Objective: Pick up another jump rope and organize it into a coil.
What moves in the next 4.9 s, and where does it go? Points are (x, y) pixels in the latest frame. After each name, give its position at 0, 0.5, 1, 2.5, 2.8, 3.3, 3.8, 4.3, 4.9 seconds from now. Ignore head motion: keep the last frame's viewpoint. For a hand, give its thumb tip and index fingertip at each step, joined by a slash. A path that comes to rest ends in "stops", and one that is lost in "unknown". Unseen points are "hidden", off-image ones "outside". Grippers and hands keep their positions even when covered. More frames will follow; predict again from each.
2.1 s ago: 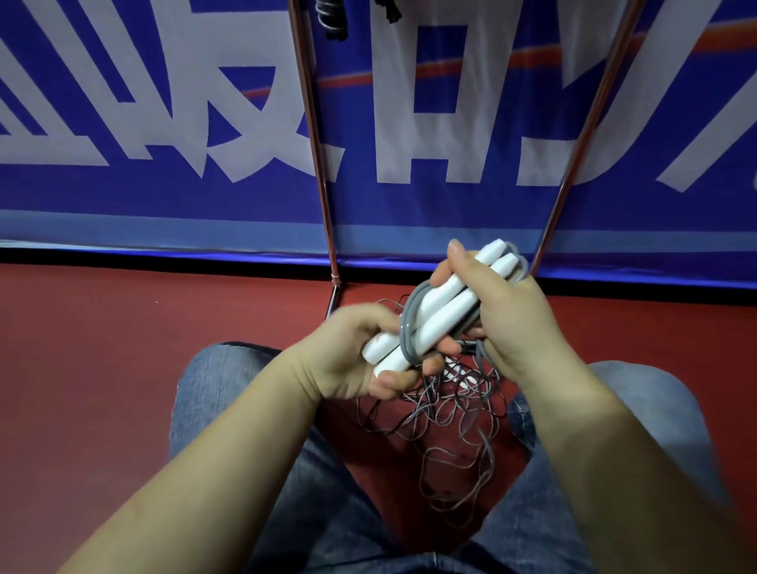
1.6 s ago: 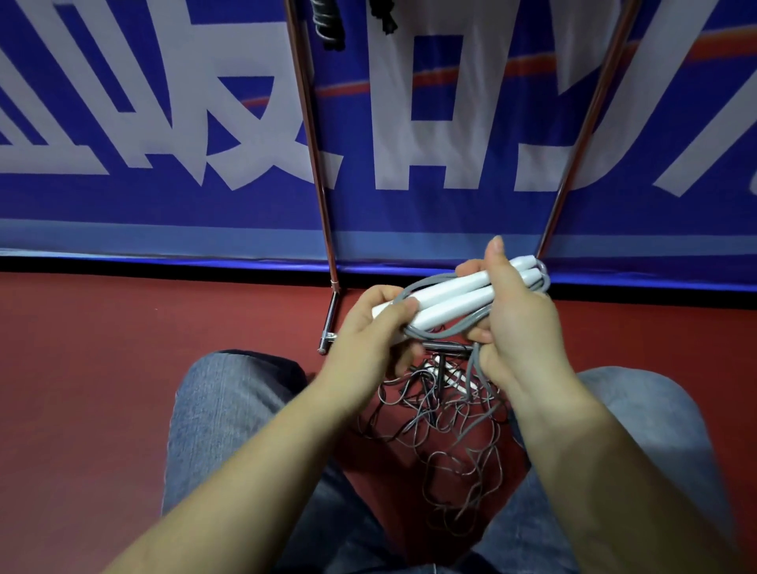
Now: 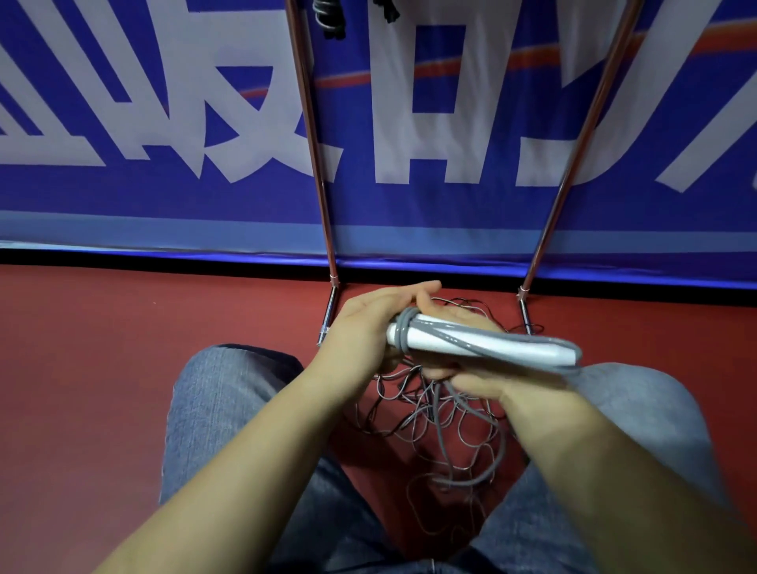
gray jump rope with white handles: hidden (408, 305) (418, 366) (420, 364) (441, 371) (422, 326) (396, 337) (415, 372) (428, 340)

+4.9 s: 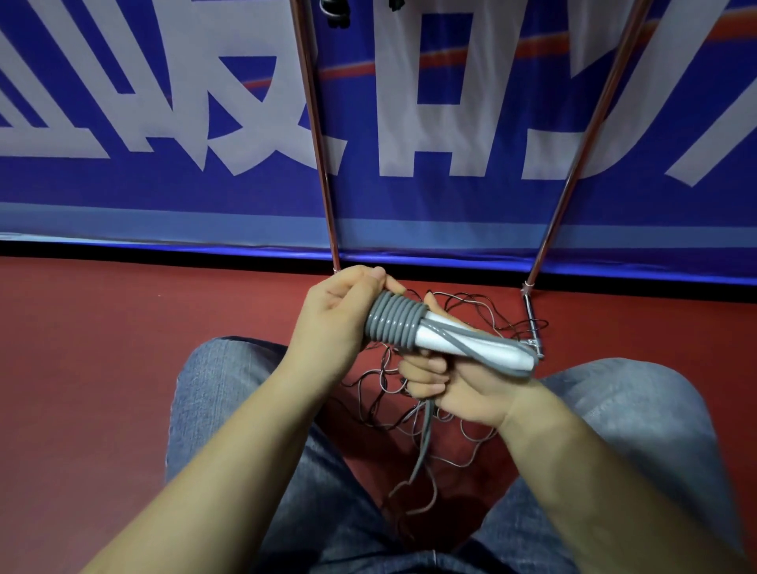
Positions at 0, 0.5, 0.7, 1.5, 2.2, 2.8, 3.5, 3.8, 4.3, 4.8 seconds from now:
gray jump rope with white handles: (431, 333) (393, 311) (384, 318) (427, 345) (387, 309) (410, 340) (425, 332) (417, 315) (402, 302) (389, 318)
left hand: (377, 270)/(397, 296) (347, 265)/(367, 290) (348, 269)/(358, 299) (395, 270)/(407, 303) (343, 257)/(360, 286) (376, 270)/(391, 298) (385, 262)/(404, 292) (367, 255)/(390, 284) (353, 251)/(372, 282) (343, 264)/(361, 289)
right hand: (418, 298)/(426, 348) (386, 329)/(373, 369) (384, 343)/(405, 364) (435, 315)/(432, 351) (394, 342)/(401, 362) (426, 321)/(434, 352) (440, 301)/(432, 346) (422, 326)/(424, 352) (410, 336)/(399, 358) (430, 300)/(422, 306)

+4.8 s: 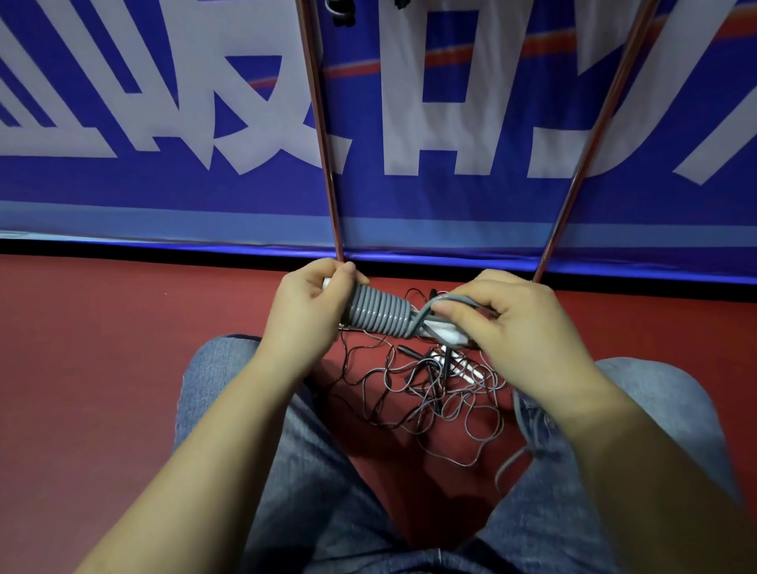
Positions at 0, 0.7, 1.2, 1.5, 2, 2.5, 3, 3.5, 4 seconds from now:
gray jump rope with white handles: (395, 316) (416, 308) (386, 287) (387, 310) (401, 315) (399, 292) (386, 320) (392, 312) (399, 308)
left hand: (349, 262)/(367, 287) (363, 235)/(385, 269) (329, 235)/(353, 261) (349, 251)/(364, 280) (363, 240)/(382, 273) (340, 250)/(367, 272) (337, 269)/(355, 294) (347, 251)/(367, 279) (345, 249)/(370, 275)
right hand: (436, 298)/(428, 304) (439, 286)/(444, 347) (408, 324)/(402, 343) (420, 315)/(425, 306) (448, 300)/(443, 354) (426, 318)/(438, 354) (427, 322)/(430, 327) (457, 287)/(495, 336) (452, 283)/(462, 331)

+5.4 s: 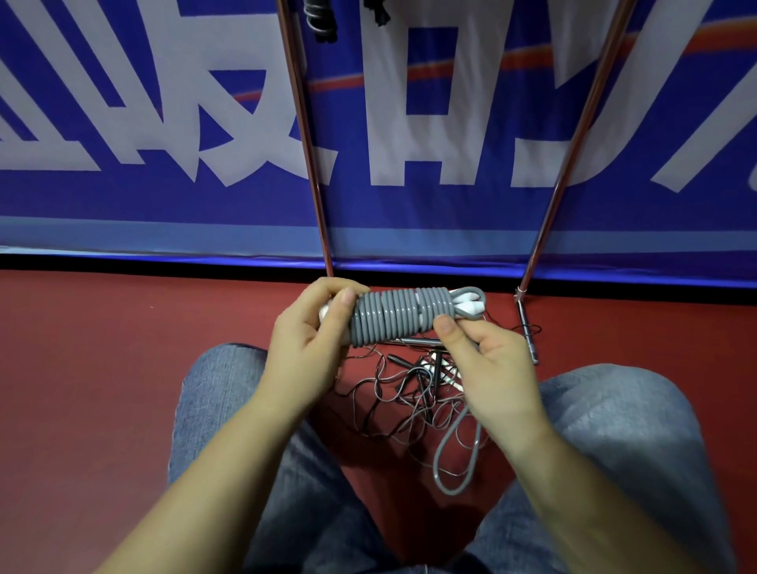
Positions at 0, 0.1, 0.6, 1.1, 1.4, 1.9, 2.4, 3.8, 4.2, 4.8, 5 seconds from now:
gray jump rope with white handles: (402, 314) (405, 321) (406, 336) (410, 331) (415, 335) (396, 331) (416, 345) (404, 332) (401, 331) (407, 348) (420, 353)
left hand: (356, 290)/(372, 300) (371, 311)/(377, 319) (431, 384)/(426, 332) (418, 347)/(420, 291) (436, 344)/(441, 264) (414, 339)/(404, 284) (415, 358)/(432, 311) (408, 350)/(413, 296) (404, 345)/(411, 293) (401, 351)/(419, 308) (441, 371)/(419, 333)
right hand: (434, 315)/(437, 364) (431, 320)/(441, 353) (443, 318)/(427, 344) (427, 314)/(414, 343) (426, 309)/(419, 337) (432, 336)/(420, 351) (435, 317)/(437, 319) (441, 329)/(446, 341) (436, 320)/(442, 359) (422, 310)/(439, 352) (421, 299)/(445, 339)

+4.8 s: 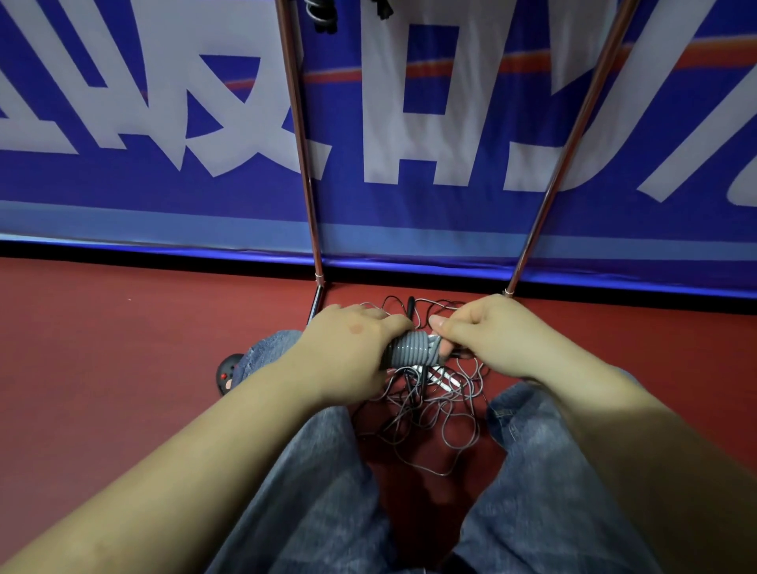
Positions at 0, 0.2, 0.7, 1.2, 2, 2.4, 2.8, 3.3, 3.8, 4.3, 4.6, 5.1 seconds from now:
gray jump rope with white handles: (406, 350) (419, 356) (416, 351) (416, 349) (423, 347) (417, 339) (411, 326) (414, 344) (385, 372) (412, 350) (394, 375) (398, 380)
left hand: (399, 353)/(418, 309) (440, 374)/(418, 335) (450, 361)/(409, 341) (452, 367)/(423, 325) (468, 373)/(437, 319) (466, 350)/(435, 326) (450, 320)/(432, 342) (412, 297)/(431, 333) (423, 302)/(436, 369) (422, 307)/(397, 360) (415, 305)/(422, 367) (433, 313)/(425, 358)
right hand: (422, 312)/(438, 355) (421, 301)/(446, 342) (425, 313)/(444, 333) (435, 317)/(438, 324) (444, 307)/(426, 340) (451, 290)/(448, 338) (449, 319)/(424, 321) (420, 317)/(409, 319) (416, 319)/(403, 321) (419, 313)/(423, 343) (417, 320)/(412, 342) (423, 318)/(413, 342)

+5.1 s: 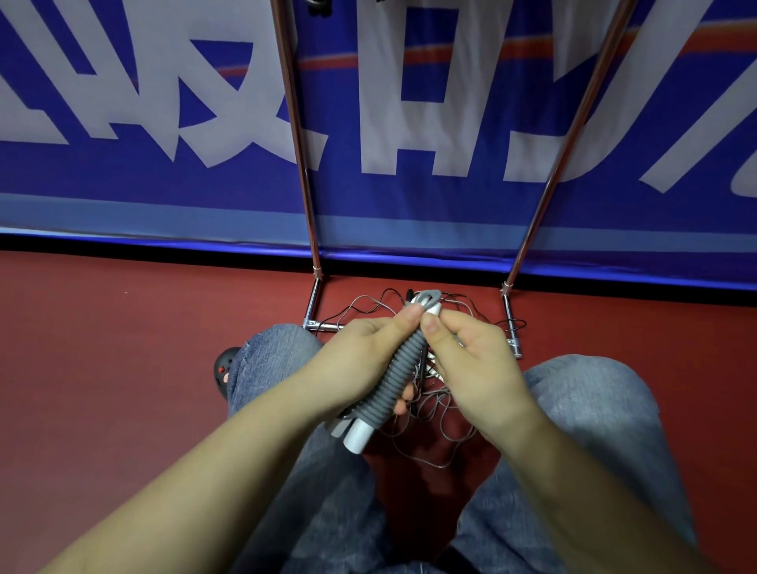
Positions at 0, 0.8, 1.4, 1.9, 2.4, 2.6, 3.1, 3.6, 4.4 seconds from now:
gray jump rope with white handles: (393, 376) (395, 381) (386, 393) (373, 381) (384, 360) (390, 351) (390, 338) (382, 310) (376, 321)
left hand: (428, 307)/(421, 354) (405, 298)/(405, 316) (429, 336)/(435, 307) (416, 342)/(426, 303) (425, 377)/(430, 333) (425, 371)/(436, 322) (429, 346)/(434, 307) (427, 321)/(432, 280) (429, 327)/(423, 303)
right hand: (419, 313)/(409, 337) (403, 332)/(383, 327) (413, 324)/(396, 341) (422, 321)/(406, 297) (404, 364)/(422, 336) (402, 359)/(427, 334) (397, 345)/(424, 333) (398, 303)/(417, 297) (405, 291)/(411, 300)

